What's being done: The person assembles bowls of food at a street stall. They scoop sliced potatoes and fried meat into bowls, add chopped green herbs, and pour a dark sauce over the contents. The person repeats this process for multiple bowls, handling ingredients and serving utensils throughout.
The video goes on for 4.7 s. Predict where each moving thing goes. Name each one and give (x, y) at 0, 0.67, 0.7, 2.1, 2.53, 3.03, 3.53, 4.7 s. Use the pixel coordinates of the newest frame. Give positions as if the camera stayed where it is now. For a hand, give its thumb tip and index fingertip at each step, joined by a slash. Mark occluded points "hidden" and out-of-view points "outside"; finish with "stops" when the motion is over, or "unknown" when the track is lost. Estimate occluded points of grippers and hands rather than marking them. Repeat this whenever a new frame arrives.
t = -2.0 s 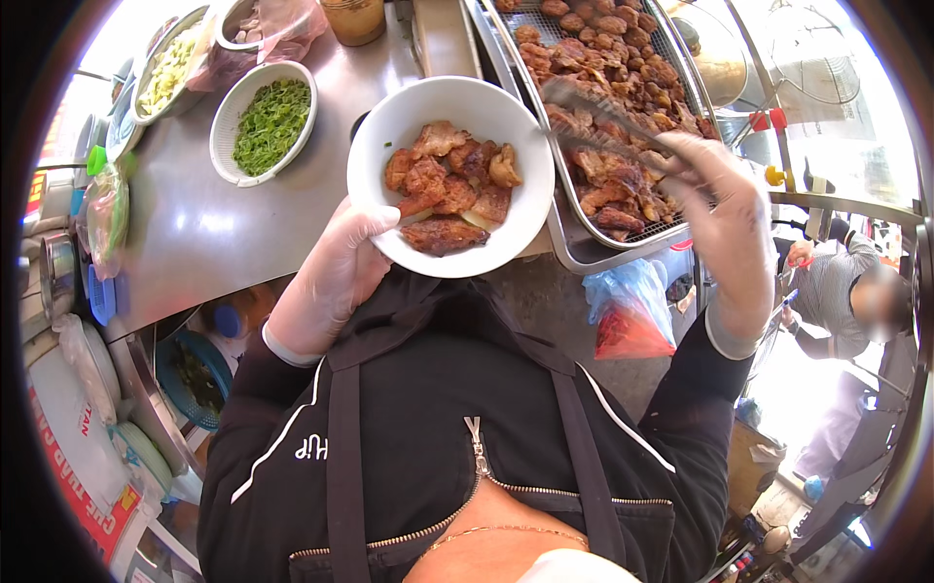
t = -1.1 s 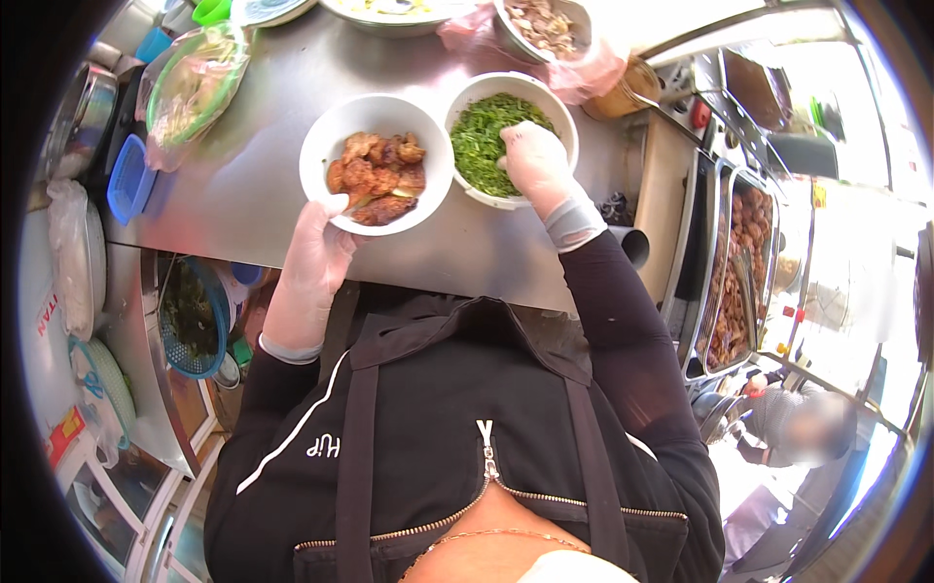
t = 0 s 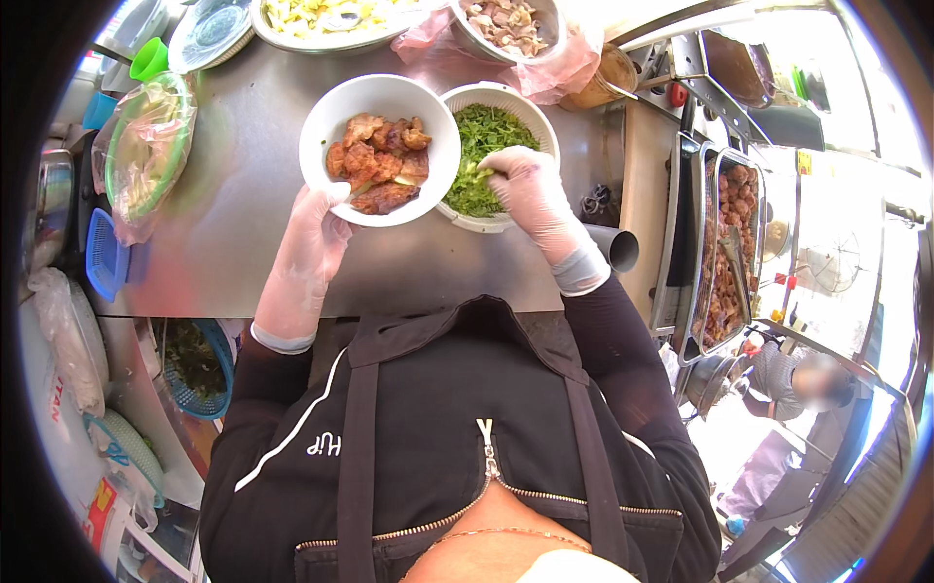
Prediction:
white bowl of fried meat: (379, 150) (441, 155) (440, 154) (502, 102) (527, 95) (492, 85) hidden hidden
pinch of chopped green herbs: (483, 175) (473, 150) (474, 148) (510, 105) (530, 100) (498, 91) hidden hidden
small condiment spoon: (619, 89) (619, 89) (619, 89) (629, 90) (634, 101) (630, 92) (629, 74) (629, 74)
left hand: (339, 185)/(350, 159) (401, 184)/(416, 155) (399, 184)/(414, 155) (459, 119)/(471, 98) (501, 110)/(502, 84) (443, 112)/(457, 78) unknown
right hand: (487, 180)/(481, 167) (509, 134)/(490, 119) (518, 129)/(501, 118) (643, 105)/(647, 101) (660, 130)/(664, 125) (649, 101)/(655, 84) (642, 139)/(655, 110) (656, 337)/(672, 334)

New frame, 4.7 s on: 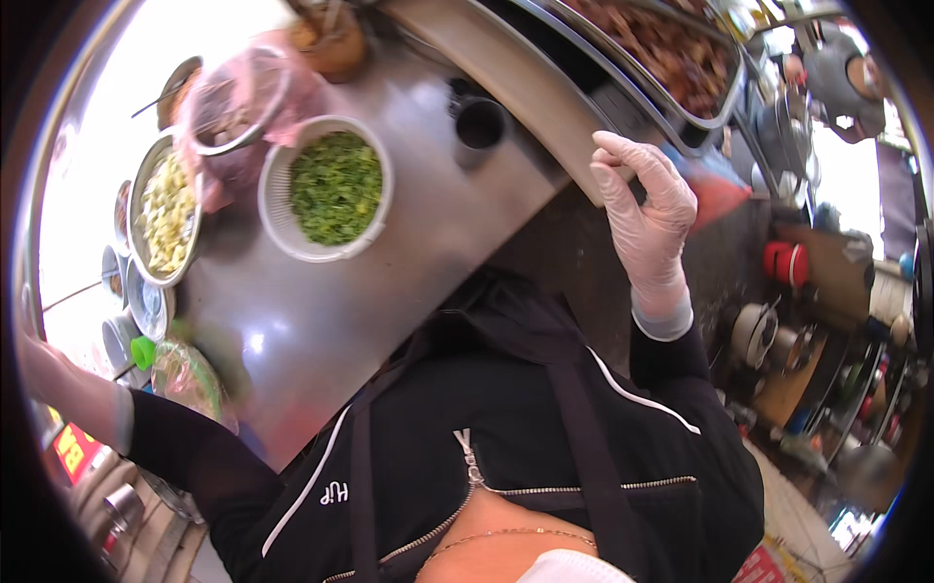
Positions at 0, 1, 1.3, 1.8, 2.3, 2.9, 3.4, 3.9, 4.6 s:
small white sauce bowl: hidden hidden hidden hidden hidden (578, 230) (638, 290) (365, 176) (384, 46)
right hand: (591, 166)/(604, 143) (571, 324)/(569, 317) (557, 319)/(555, 310) (565, 322)/(561, 314) (557, 317)/(554, 309) (613, 267)/(634, 245) (663, 248)/(660, 240) unknown

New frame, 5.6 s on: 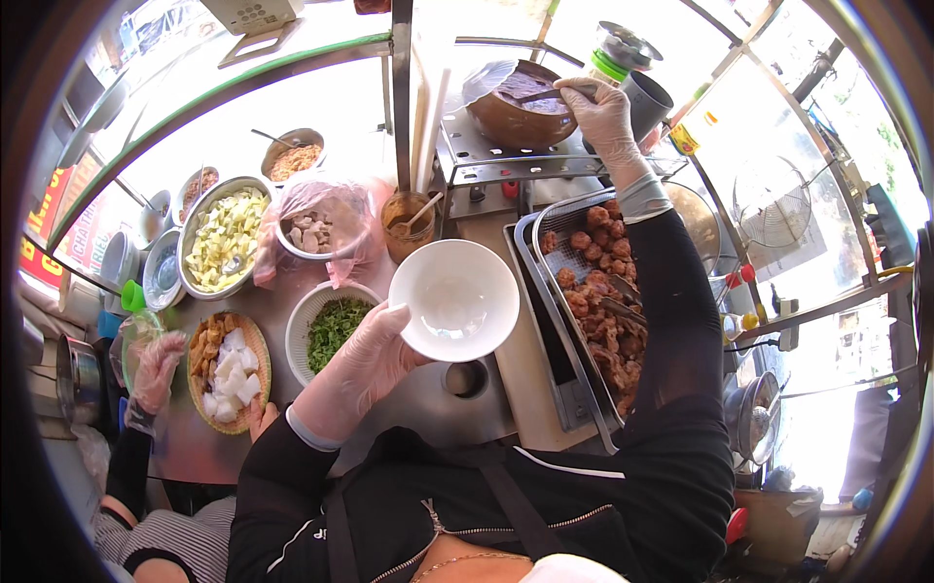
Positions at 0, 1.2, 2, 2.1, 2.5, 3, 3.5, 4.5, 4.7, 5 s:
small white sauce bowl: (452, 300) (490, 216) (490, 187) (492, 185) (494, 177) (495, 176) (509, 169) (527, 139) (527, 134) (528, 129)
sauce ladle: (547, 96) (532, 86) (525, 85) (533, 82) (571, 101) (554, 77) (563, 87) (565, 94) (568, 83) (565, 91)
left hand: (406, 300)/(443, 276) (451, 212)/(470, 201) (454, 181)/(472, 182) (457, 178)/(473, 179) (462, 168)/(477, 169) (464, 170)/(475, 170) (479, 157)/(488, 163) (508, 121)/(507, 133) (512, 114)/(508, 126) (512, 114)/(508, 125)
right hand: (561, 88)/(557, 83) (552, 91)/(548, 84) (548, 89)/(544, 83) (551, 89)/(545, 85) (591, 72)/(587, 75) (607, 67)/(606, 62) (589, 75)/(590, 71) (634, 69)/(633, 72) (643, 65)/(642, 66) (661, 72)/(652, 69)

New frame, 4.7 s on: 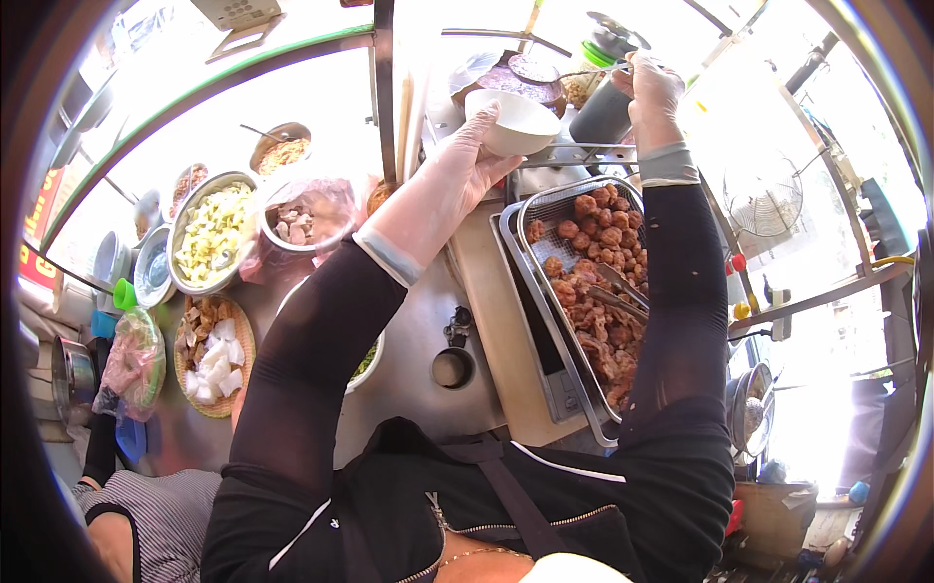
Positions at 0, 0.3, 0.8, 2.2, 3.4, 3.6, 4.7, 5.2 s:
small white sauce bowl: (512, 122) (513, 118) (505, 126) (388, 202) (272, 383) (272, 395) stops
sauce ladle: (555, 73) (550, 80) (538, 89) (538, 93) hidden hidden hidden hidden
steel cabinet door: hidden hidden hidden hidden hidden hidden (378, 408) (446, 462)
left hand: (496, 103)/(493, 115) (496, 103)/(493, 115) (480, 116)/(483, 123) (356, 210)/(366, 190) (274, 401)/(273, 391) (300, 430)/(301, 421) (348, 445)/(338, 435) (421, 516)/(422, 508)
right hand: (631, 54)/(629, 55) (648, 60)/(639, 57) (610, 101)/(605, 94) (555, 88)/(550, 81) (537, 400)/(526, 366) (483, 482)/(487, 466) (477, 515)/(468, 510) (451, 475)/(456, 452)

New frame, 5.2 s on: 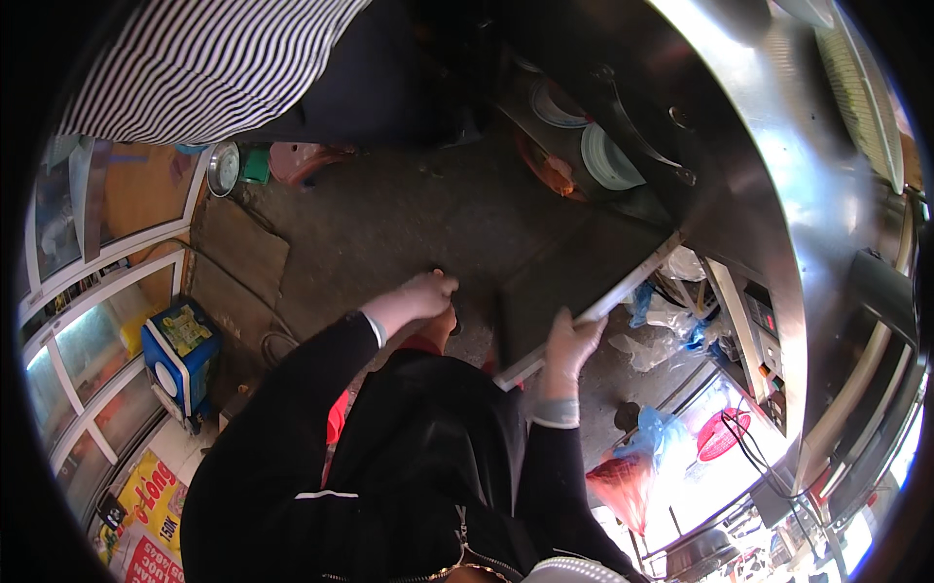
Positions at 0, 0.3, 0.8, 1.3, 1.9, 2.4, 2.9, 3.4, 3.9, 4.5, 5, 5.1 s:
steel cabinet door: (576, 291) (612, 295) (627, 270) (637, 283) (620, 284) (645, 319) (664, 304) (645, 332) (626, 280) (627, 277) (652, 309) (653, 309)
stack of white bowls: hidden hidden (540, 45) (540, 36) (547, 77) (486, 260) (883, 263) (886, 270) stops
white bowl: hidden hidden (570, 96) (570, 96) hidden hidden hidden hidden (568, 93) (544, 106) (551, 309) (678, 361)
left hand: (447, 295)/(455, 286) (516, 138)/(518, 135) (539, 57)/(546, 55) (537, 48)/(545, 42) (543, 86)/(546, 80) (457, 276)/(474, 248) (844, 260)/(824, 214) (799, 251)/(785, 243) (566, 132)/(561, 128) (532, 132)/(529, 125) (522, 305)/(542, 264) (656, 337)/(699, 256)
right hand: (563, 310)/(597, 297) (628, 358)/(642, 355) (649, 372)/(665, 368) (645, 388)/(661, 383) (634, 367)/(649, 362) (616, 343)/(630, 331) (612, 336)/(629, 323) (619, 346)/(636, 331) (642, 362)/(657, 361) (642, 363)/(654, 364) (623, 347)/(638, 332) (616, 335)/(632, 322)

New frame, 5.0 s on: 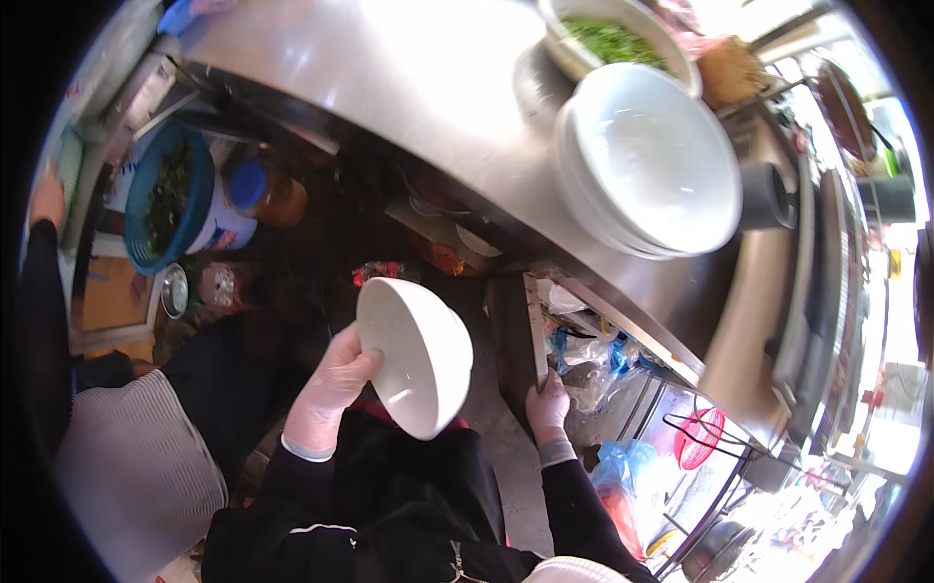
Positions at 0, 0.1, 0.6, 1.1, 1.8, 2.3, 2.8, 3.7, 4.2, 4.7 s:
steel cabinet door: (518, 338) (520, 338) (529, 337) (503, 349) (320, 237) (294, 184) (294, 184) hidden hidden hidden
white bowl: (414, 356) (466, 354) (664, 137) (675, 146) stops
steel cabinet door: hidden hidden hidden (344, 174) (310, 193) (283, 214) (281, 227) hidden hidden hidden
white bowl: hidden hidden hidden hidden (358, 138) (358, 138) (374, 144) (414, 383) (646, 466) (760, 164)
white colander of chopped herbs: (619, 44) (619, 44) (619, 44) (619, 44) (619, 44) (619, 44) (619, 44) (619, 44) (619, 44) (629, 59)
left hand: (381, 353)/(394, 321) (396, 325)/(419, 265) (616, 96)/(615, 90) (356, 202)/(353, 190) (311, 240)/(308, 224) (287, 255)/(274, 248) (290, 262)/(268, 251) (357, 294)/(365, 270) (509, 470)/(538, 242) (572, 65)/(559, 69)
right hand: (534, 387)/(545, 369) (525, 379)/(538, 363) (515, 375)/(529, 366) (526, 390)/(547, 376) (442, 255)/(443, 279) (363, 185)/(369, 199) (381, 162)/(382, 159) (461, 389)/(451, 368) (669, 402)/(656, 328) (743, 282)/(727, 237)

